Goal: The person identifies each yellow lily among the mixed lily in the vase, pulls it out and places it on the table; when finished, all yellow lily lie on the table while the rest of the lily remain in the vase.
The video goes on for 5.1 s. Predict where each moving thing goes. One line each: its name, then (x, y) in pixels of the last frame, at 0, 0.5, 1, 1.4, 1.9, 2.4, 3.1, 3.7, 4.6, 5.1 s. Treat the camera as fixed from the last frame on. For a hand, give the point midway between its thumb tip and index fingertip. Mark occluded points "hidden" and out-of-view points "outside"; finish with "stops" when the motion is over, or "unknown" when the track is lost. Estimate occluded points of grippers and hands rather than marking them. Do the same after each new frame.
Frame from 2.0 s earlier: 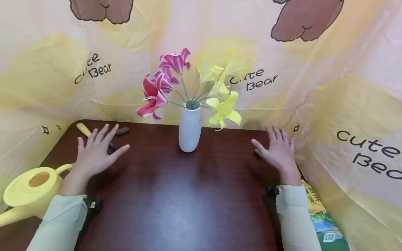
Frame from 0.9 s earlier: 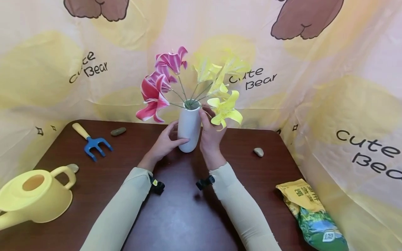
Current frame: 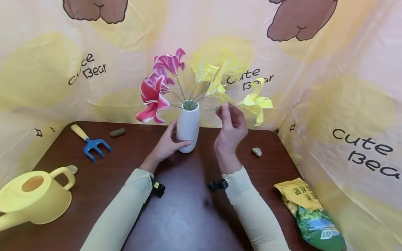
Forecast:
yellow lily: (253, 104) (250, 108) (215, 123) (213, 129) (211, 130) (207, 132) stops
yellow lily: (216, 88) (216, 88) (216, 88) (216, 88) (216, 88) (216, 88) (215, 90) (221, 87) (271, 88) (249, 116)
right hand: (229, 105) (236, 117) (220, 136) (219, 140) (220, 140) (210, 113) (202, 99) (207, 95) (258, 99) (246, 127)

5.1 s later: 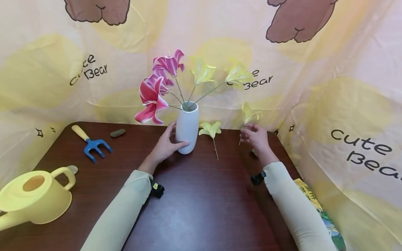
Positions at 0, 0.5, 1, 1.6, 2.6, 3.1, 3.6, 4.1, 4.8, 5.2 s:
yellow lily: (248, 116) (234, 129) (230, 131) stops
long-stemmed yellow lily: (236, 77) (236, 77) (236, 77) (236, 77) (234, 77) (244, 67) (272, 46) (257, 93) (246, 129) (244, 129)
right hand: (246, 128) (236, 141) (233, 143) (232, 121) (209, 95) (215, 87) (242, 79) (254, 122) (255, 148) (252, 152)

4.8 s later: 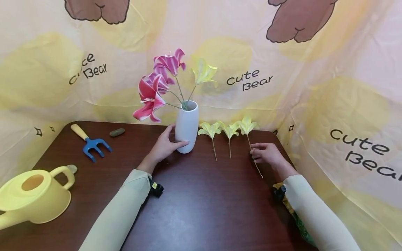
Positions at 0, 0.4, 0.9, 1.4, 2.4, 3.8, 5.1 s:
yellow lily: (203, 74) (203, 74) (203, 74) (203, 74) (208, 77) (242, 73) (265, 127)
right hand: (255, 148) (252, 152) (251, 152) (247, 135) (196, 94) (236, 92) (270, 140)

